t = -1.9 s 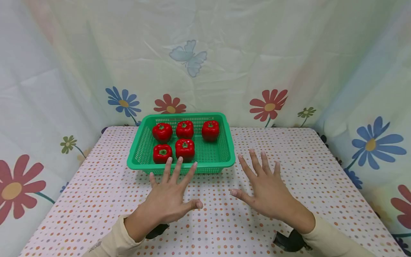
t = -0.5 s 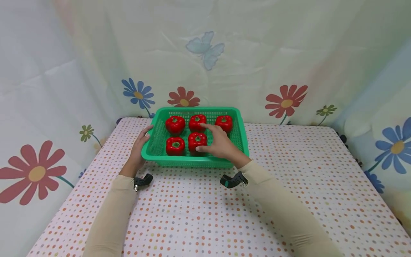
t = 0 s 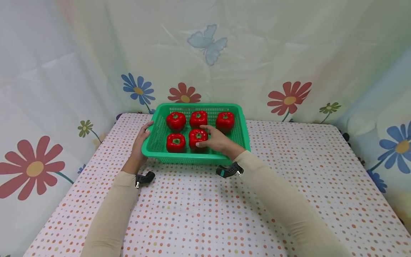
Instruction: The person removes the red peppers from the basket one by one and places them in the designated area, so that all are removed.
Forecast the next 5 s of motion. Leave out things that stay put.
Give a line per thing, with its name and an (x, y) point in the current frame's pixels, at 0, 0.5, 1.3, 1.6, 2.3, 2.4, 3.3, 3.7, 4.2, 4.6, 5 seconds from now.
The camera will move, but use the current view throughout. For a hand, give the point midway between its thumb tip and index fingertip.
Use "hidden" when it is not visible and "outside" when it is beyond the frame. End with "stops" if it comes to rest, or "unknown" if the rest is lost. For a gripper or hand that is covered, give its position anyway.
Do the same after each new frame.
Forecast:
red bell pepper: (198, 139) (197, 140) (200, 135) (209, 127) (255, 111) (257, 111) (255, 121) stops
right hand: (207, 135) (207, 137) (210, 132) (220, 124) (267, 106) (269, 106) (268, 116) (269, 116) (253, 107) (202, 127) (185, 135)

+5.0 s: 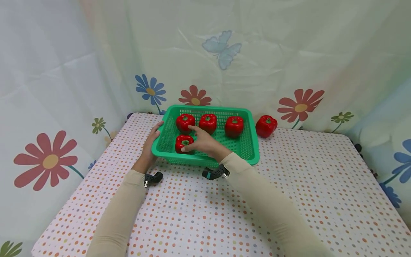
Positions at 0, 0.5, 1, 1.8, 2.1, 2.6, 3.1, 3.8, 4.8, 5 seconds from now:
red bell pepper: (184, 143) (183, 144) (183, 143) (190, 137) (208, 131) (249, 124) (282, 124) (293, 131) (291, 134) (291, 134)
right hand: (195, 137) (192, 142) (191, 143) (198, 135) (216, 128) (256, 122) (288, 119) (304, 124) (298, 115) (276, 110)

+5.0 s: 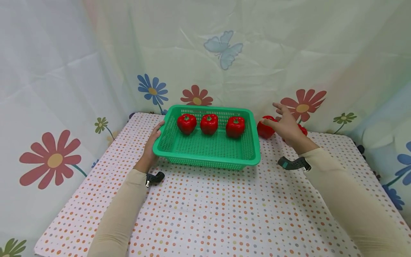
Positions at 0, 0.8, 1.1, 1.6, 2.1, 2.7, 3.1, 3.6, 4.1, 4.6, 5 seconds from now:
red bell pepper: (209, 124) (209, 124) (208, 124) (208, 124) (208, 124) (209, 123) (218, 118) (264, 109) (313, 110) (328, 130) (328, 137)
right hand: (277, 110) (219, 113) (217, 117) (217, 120) (217, 121) (217, 119) (228, 113) (273, 102) (324, 102) (344, 122) (344, 130)

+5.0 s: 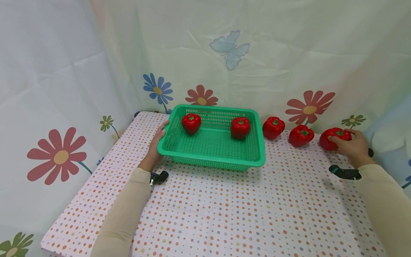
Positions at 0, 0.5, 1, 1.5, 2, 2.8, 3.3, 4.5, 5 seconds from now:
red bell pepper: (191, 124) (191, 124) (191, 124) (191, 124) (191, 124) (189, 124) (191, 122) (287, 137) (282, 158)
right hand: (351, 133) (351, 125) (288, 105) (221, 104) (202, 112) (197, 119) (199, 117) (295, 130) (290, 151)

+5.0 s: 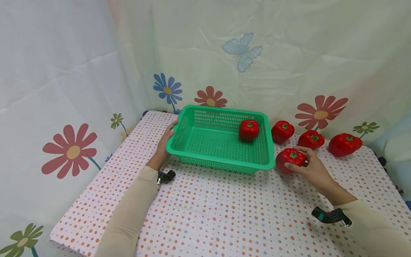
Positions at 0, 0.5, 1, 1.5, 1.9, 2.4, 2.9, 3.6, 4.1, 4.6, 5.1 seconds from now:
red bell pepper: (249, 130) (249, 130) (249, 130) (249, 130) (246, 124) (247, 124) (246, 124) (246, 118) (253, 109) (312, 126) (335, 158)
right hand: (299, 155) (297, 156) (297, 139) (264, 116) (258, 116) (257, 123) (255, 125) (254, 117) (263, 105) (324, 117) (350, 151)

